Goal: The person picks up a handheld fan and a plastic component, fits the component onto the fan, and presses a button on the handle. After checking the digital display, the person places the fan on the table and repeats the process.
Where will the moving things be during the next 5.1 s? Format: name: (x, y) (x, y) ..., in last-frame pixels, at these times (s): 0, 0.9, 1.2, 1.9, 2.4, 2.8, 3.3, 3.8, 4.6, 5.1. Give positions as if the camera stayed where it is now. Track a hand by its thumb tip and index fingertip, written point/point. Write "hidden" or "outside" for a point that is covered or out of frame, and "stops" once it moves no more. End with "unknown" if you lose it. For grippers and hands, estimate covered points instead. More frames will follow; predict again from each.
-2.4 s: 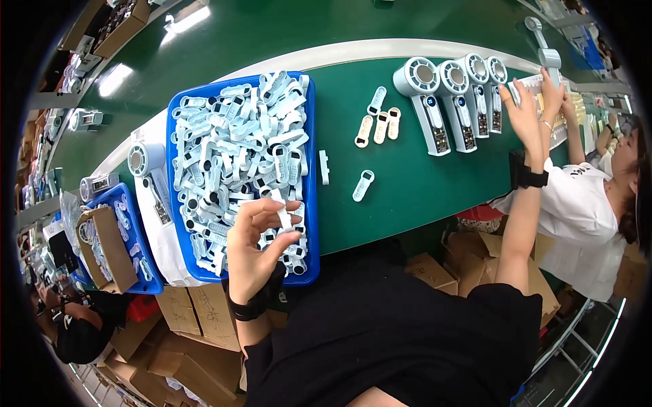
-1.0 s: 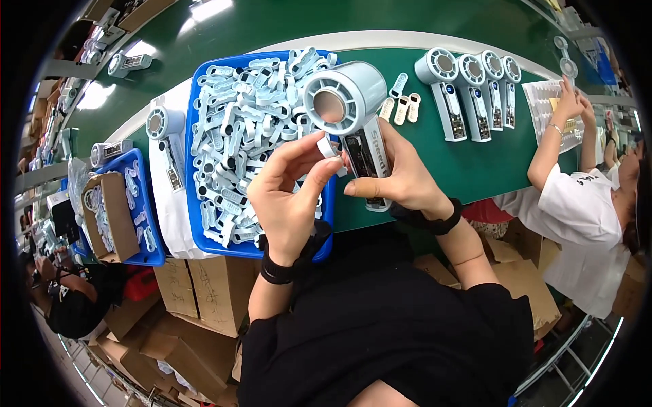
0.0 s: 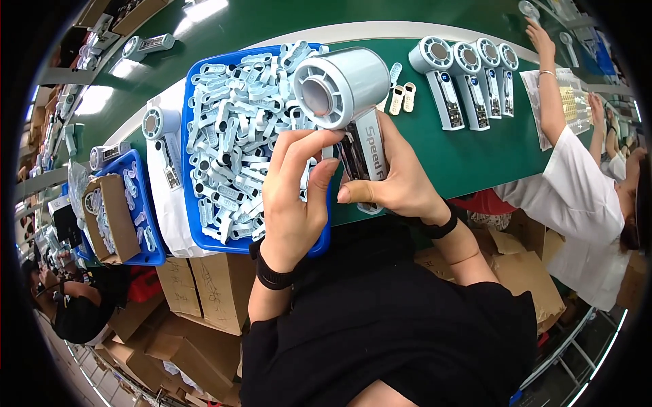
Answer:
light blue handheld fan: (354, 120) (357, 124) (354, 123) (353, 122) (339, 166) (367, 223) (348, 185) (358, 175) (535, 84) (506, 78)
small light blue plastic cover: (329, 151) (333, 157) (327, 149) (338, 156) (357, 204) (363, 211) (371, 218) (377, 201) (534, 95) (506, 86)
left hand: (330, 162)/(335, 134) (332, 169)/(338, 129) (327, 156)/(316, 132) (340, 166)/(321, 132) (357, 198)/(347, 122) (382, 223)/(346, 165) (362, 210)/(279, 141) (330, 190)/(275, 130) (288, 174)/(274, 161) (284, 171)/(273, 151)
right hand: (335, 199)/(344, 109) (345, 204)/(342, 120) (320, 192)/(356, 106) (326, 175)/(356, 112) (343, 227)/(329, 164) (413, 243)/(404, 145) (361, 228)/(375, 157) (374, 216)/(366, 146) (520, 103)/(532, 89) (505, 92)/(501, 83)

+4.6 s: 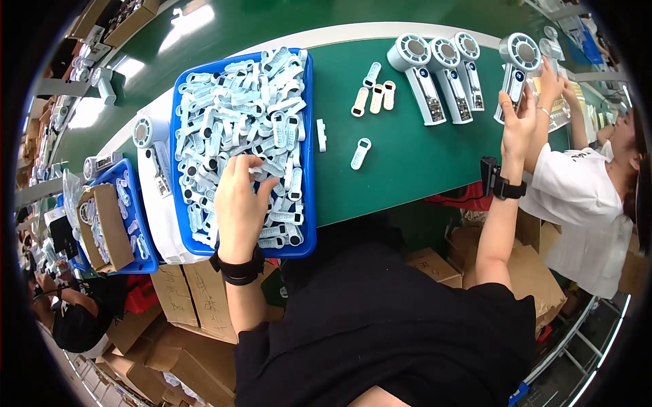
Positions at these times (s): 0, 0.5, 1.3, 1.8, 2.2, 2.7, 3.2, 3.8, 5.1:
light blue handheld fan: (517, 73) (488, 71) hidden hidden (476, 65) (476, 65) (476, 65) hidden hidden
light blue handheld fan: hidden hidden outside outside (344, 99) (328, 121) (324, 118) (315, 117) (316, 149)
small light blue plastic cover: (517, 84) (489, 79) hidden hidden (476, 71) (476, 71) hidden hidden hidden
small light blue plastic cover: hidden (263, 165) (223, 168) (234, 172) (283, 150) (300, 153) (298, 151) (303, 154) (331, 180)
left hand: (271, 179)/(257, 166) (268, 176)/(255, 156) (220, 175)/(218, 147) (236, 182)/(225, 153) (284, 163)/(268, 131) (297, 167)/(291, 134) (299, 166)/(301, 131) (298, 155)/(289, 144) (289, 175)/(269, 126)
right hand: (502, 93)/(513, 78) (487, 85)/(484, 77) outside (370, 3)/(360, 12) (331, 168)/(318, 116) (305, 201)/(319, 113) (301, 202)/(319, 105) (292, 176)/(330, 103) (324, 217)/(301, 157)

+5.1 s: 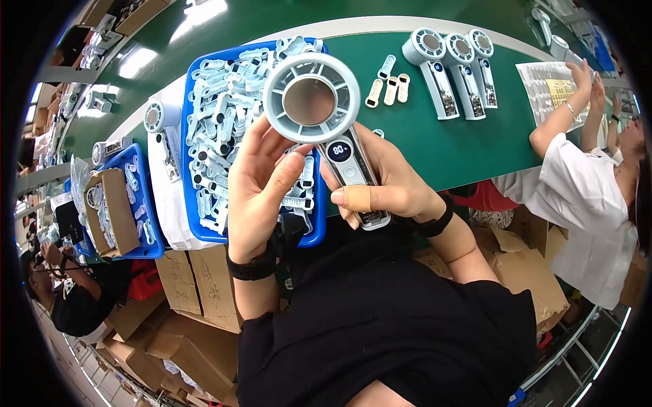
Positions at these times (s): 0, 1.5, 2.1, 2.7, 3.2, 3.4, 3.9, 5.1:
light blue handheld fan: (331, 134) (500, 71) (493, 61) (476, 40) (476, 40) hidden hidden hidden
light blue handheld fan: hidden hidden hidden outside (332, 113) (335, 115) (335, 110) (334, 104)
small light blue plastic cover: (345, 165) (502, 77) hidden hidden hidden hidden hidden hidden
small light blue plastic cover: hidden (276, 166) (264, 160) (246, 157) (313, 145) (310, 143) (313, 143) (322, 136)
left hand: (303, 158)/(284, 110) (287, 172)/(275, 170) (269, 166)/(262, 150) (255, 164)/(248, 147) (317, 159)/(306, 128) (316, 158)/(304, 126) (309, 156)/(320, 122) (319, 142)/(309, 122)
right hand: (337, 200)/(316, 141) (496, 75)/(497, 72) outside outside (322, 177)/(317, 118) (324, 180)/(323, 113) (317, 186)/(325, 104) (311, 160)/(339, 101)

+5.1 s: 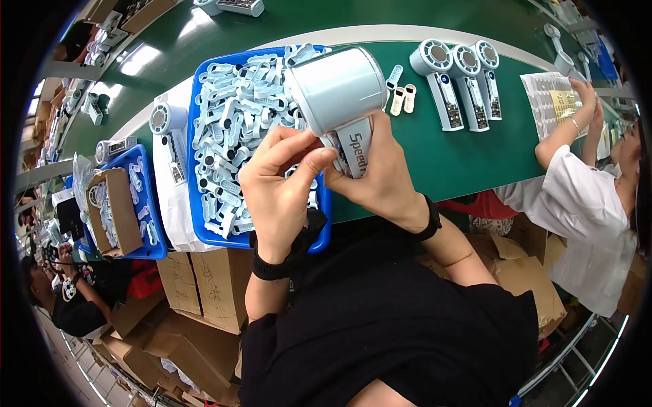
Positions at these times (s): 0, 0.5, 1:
light blue handheld fan: (344, 116) (330, 145) (359, 240)
small light blue plastic cover: (332, 149) (343, 182) hidden
left hand: (329, 154)/(320, 134) (345, 174)/(316, 116) (376, 234)/(343, 167)
right hand: (320, 171)/(350, 113) (332, 209)/(318, 145) (406, 238)/(398, 147)

